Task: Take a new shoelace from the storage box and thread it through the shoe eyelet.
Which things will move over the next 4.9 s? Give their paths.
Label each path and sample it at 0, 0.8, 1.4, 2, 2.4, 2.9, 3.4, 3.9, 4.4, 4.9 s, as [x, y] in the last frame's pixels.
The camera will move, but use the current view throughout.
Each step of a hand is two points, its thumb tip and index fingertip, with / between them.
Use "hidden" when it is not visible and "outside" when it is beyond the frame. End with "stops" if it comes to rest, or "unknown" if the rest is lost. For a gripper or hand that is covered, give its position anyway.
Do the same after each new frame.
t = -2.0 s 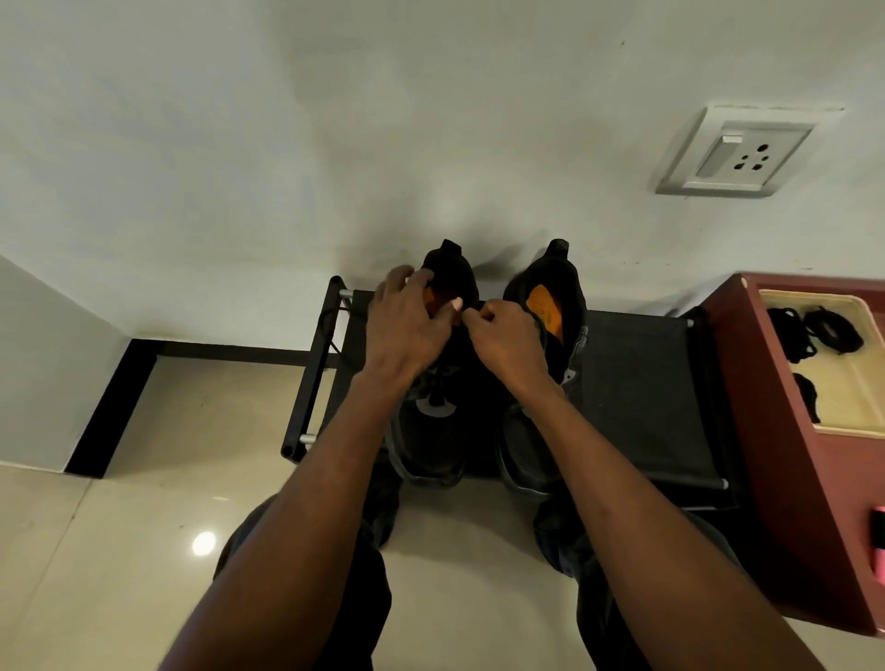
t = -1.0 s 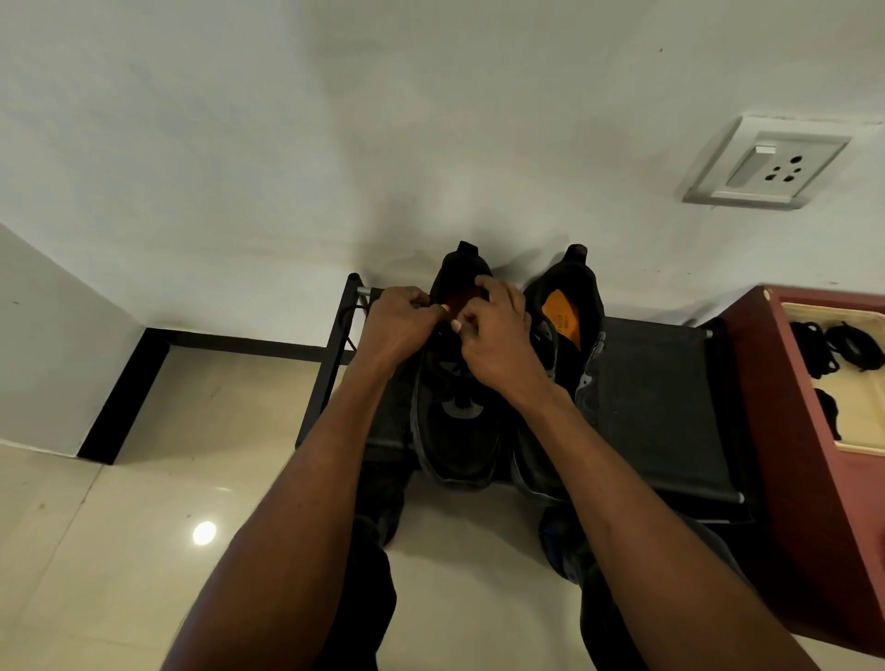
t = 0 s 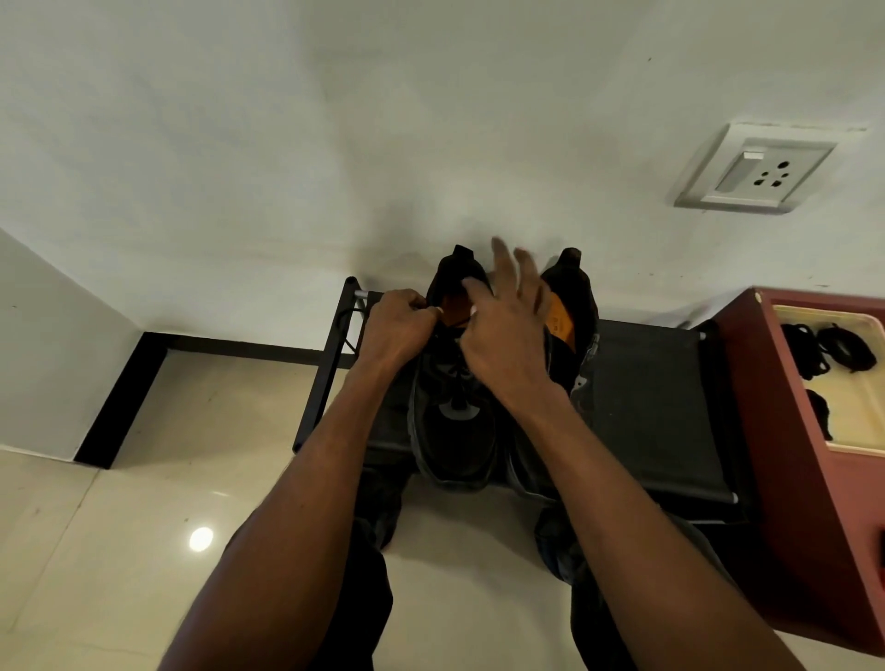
black shoelace: [451, 357] [440, 358] [482, 337] [458, 365] [447, 363] [442, 363] [467, 354] [497, 302] [447, 360] [465, 352]
left hand: [437, 310]/[435, 314] [435, 310]/[435, 316] [449, 303]/[425, 311] [434, 321]/[423, 341] [443, 311]/[432, 330] stops
right hand: [480, 321]/[469, 278] [455, 343]/[445, 313] [518, 288]/[522, 279] [487, 324]/[494, 303] [465, 340]/[459, 336] [459, 355]/[448, 325] [494, 304]/[482, 289] [553, 264]/[544, 268] [463, 347]/[447, 325] [497, 314]/[484, 272]

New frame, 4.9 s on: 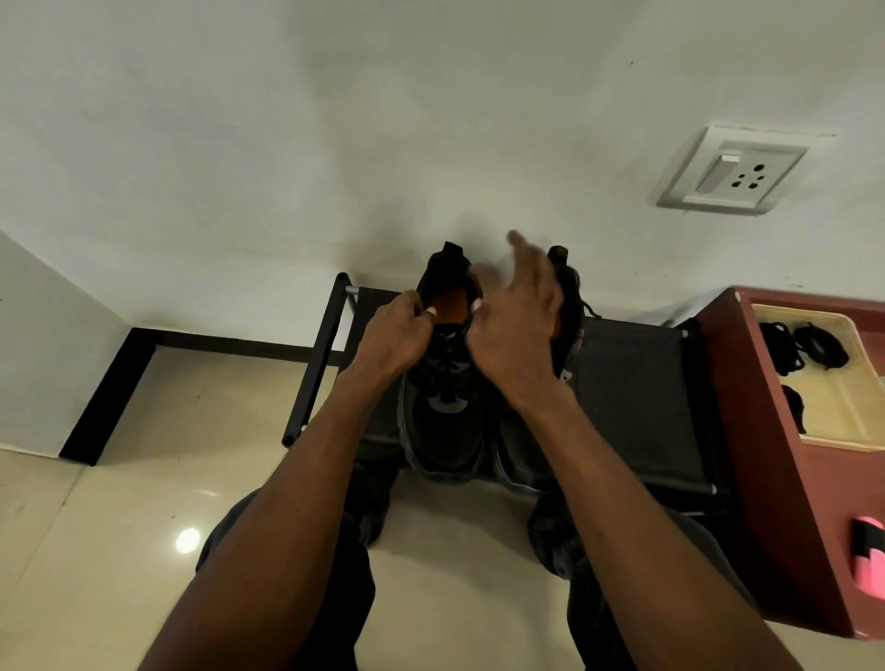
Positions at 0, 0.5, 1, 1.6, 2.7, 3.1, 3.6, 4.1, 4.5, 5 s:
black shoelace: [454, 346] [470, 314] [446, 365] [452, 359] [425, 344] [434, 342] [454, 351] [411, 334] [443, 352] [429, 353]
left hand: [431, 305]/[424, 320] [431, 303]/[426, 317] [441, 314]/[419, 306] [461, 337]/[458, 338] [395, 288]/[399, 255] [428, 276]/[436, 278] [457, 333]/[466, 329] [358, 234]/[365, 237] [443, 317]/[444, 320] [429, 288]/[404, 300]
right hand: [485, 309]/[472, 268] [517, 283]/[504, 271] [466, 311]/[483, 279] [476, 313]/[472, 316] [477, 317]/[472, 324] [478, 317]/[474, 328] [475, 315]/[474, 328] [476, 315]/[472, 323] [474, 316]/[475, 332] [457, 320]/[465, 316]

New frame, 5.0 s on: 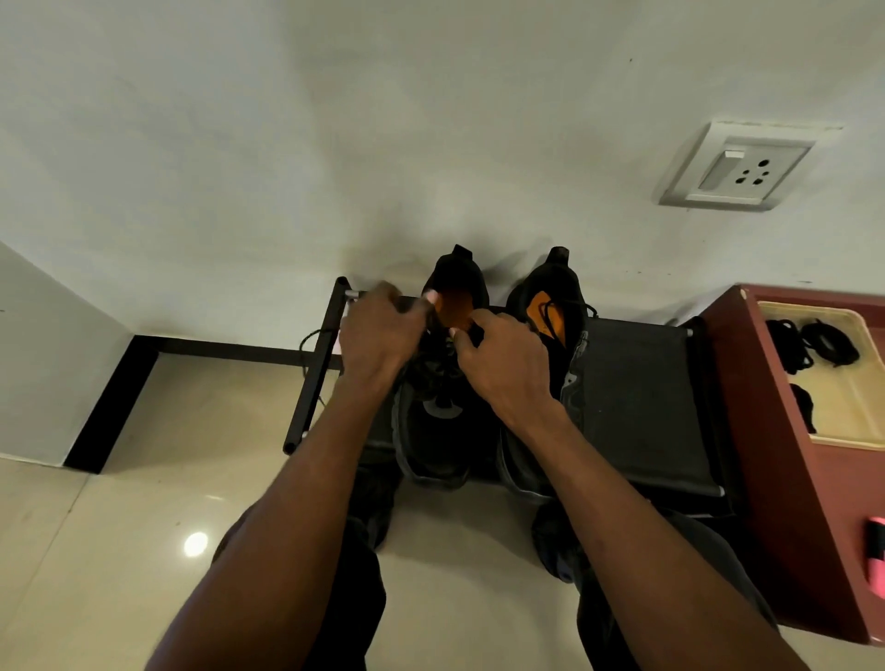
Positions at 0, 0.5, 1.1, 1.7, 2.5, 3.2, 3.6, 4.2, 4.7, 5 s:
black shoelace: [431, 357] [444, 368] [453, 364] [463, 361] [462, 363] [450, 359] [449, 358] [307, 240] [449, 374] [450, 365]
left hand: [430, 292]/[405, 305] [417, 320]/[411, 348] [460, 353]/[452, 313] [466, 349]/[467, 332] [461, 350]/[464, 338] [453, 316]/[459, 296] [452, 320]/[453, 314] [280, 242]/[261, 234] [424, 320]/[416, 336] [435, 317]/[419, 327]
right hand: [459, 324]/[467, 319] [496, 335]/[489, 307] [482, 327]/[475, 319] [490, 324]/[485, 301] [489, 326]/[486, 314] [485, 325]/[484, 313] [486, 324]/[485, 309] [489, 324]/[486, 308] [483, 335]/[480, 323] [467, 336]/[457, 323]

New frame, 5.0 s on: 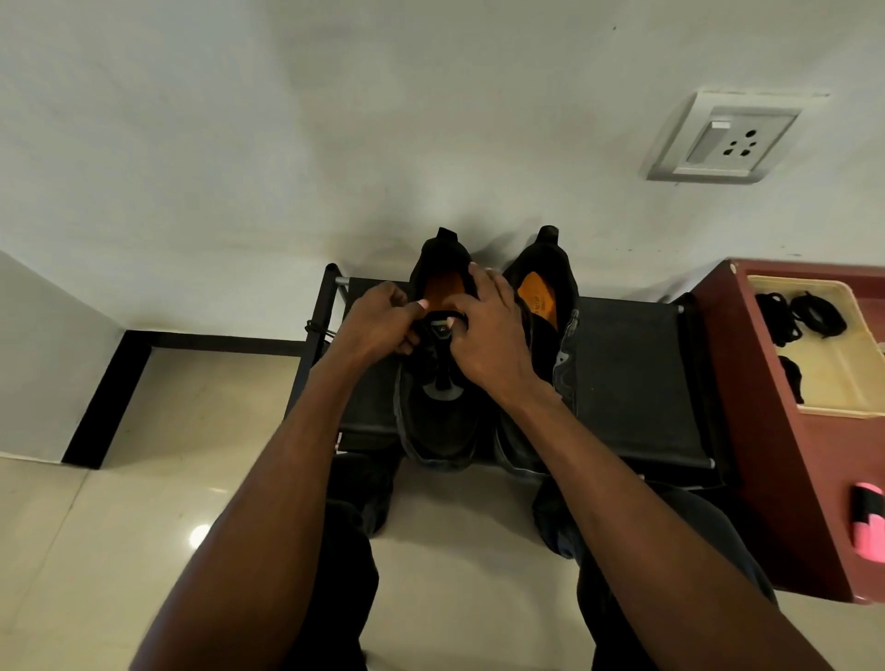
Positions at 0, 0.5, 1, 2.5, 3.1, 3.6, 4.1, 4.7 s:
black shoelace: [441, 349] [436, 345] [446, 338] [440, 340] [486, 321] [443, 360] [419, 358] [424, 357]
left hand: [425, 300]/[409, 311] [423, 306]/[413, 309] [413, 305]/[409, 314] [397, 306]/[396, 315] [396, 305]/[395, 315] [385, 322]/[385, 317] [411, 305]/[397, 315] [409, 309]/[400, 323]
right hand: [457, 319]/[447, 306] [464, 336]/[461, 331] [480, 308]/[470, 303] [469, 303]/[456, 274] [517, 254]/[543, 228] [472, 321]/[478, 277] [428, 354]/[422, 342] [439, 354]/[430, 343]

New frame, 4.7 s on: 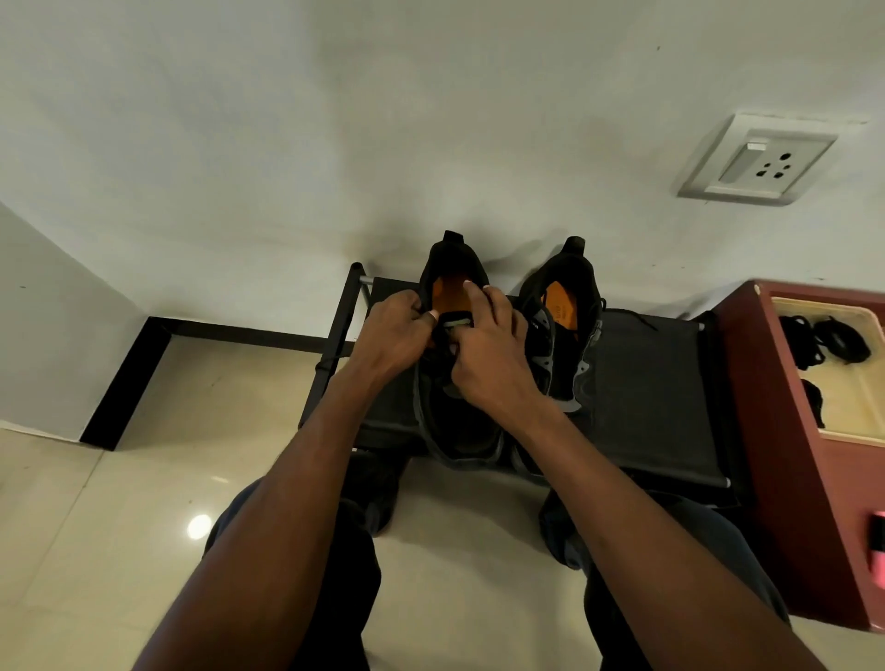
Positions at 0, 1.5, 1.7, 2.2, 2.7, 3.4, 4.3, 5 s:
black shoelace: [445, 357] [518, 287] [569, 303] [475, 364] [463, 360] [463, 356] [439, 348] [460, 354]
left hand: [434, 309]/[424, 322] [429, 305]/[423, 315] [430, 305]/[424, 314] [423, 318]/[408, 302] [472, 361]/[473, 353] [467, 357]/[473, 346] [448, 305]/[453, 310] [465, 343]/[463, 342]
right hand: [460, 355]/[452, 344] [582, 253]/[567, 251] [626, 263]/[655, 247] [498, 321]/[519, 271] [478, 316]/[474, 321] stops

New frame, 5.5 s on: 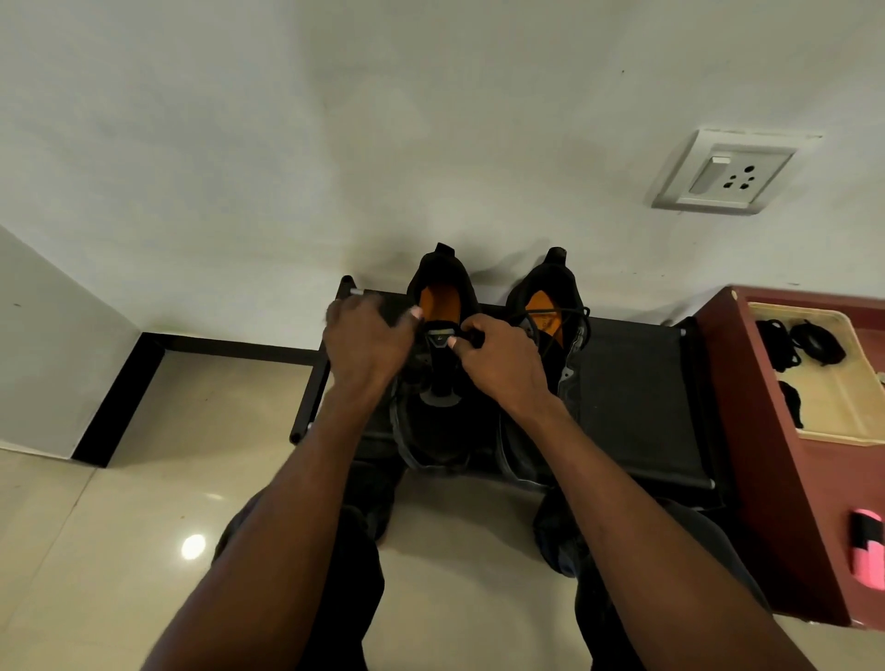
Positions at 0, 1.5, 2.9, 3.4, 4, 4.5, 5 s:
black shoelace: [412, 362] [410, 367] [430, 362] [429, 361] [351, 300] [337, 310] [431, 375]
left hand: [414, 304]/[388, 310] [403, 315]/[406, 306] [437, 325]/[439, 333] [443, 328]/[451, 316] [372, 284]/[311, 259] [397, 337]/[405, 329] [424, 327]/[419, 341]
right hand: [452, 333]/[461, 322] [478, 337]/[471, 324] [482, 335]/[474, 323] [481, 336]/[473, 324] [481, 335]/[473, 331] [478, 347]/[472, 323] [449, 352]/[441, 327]

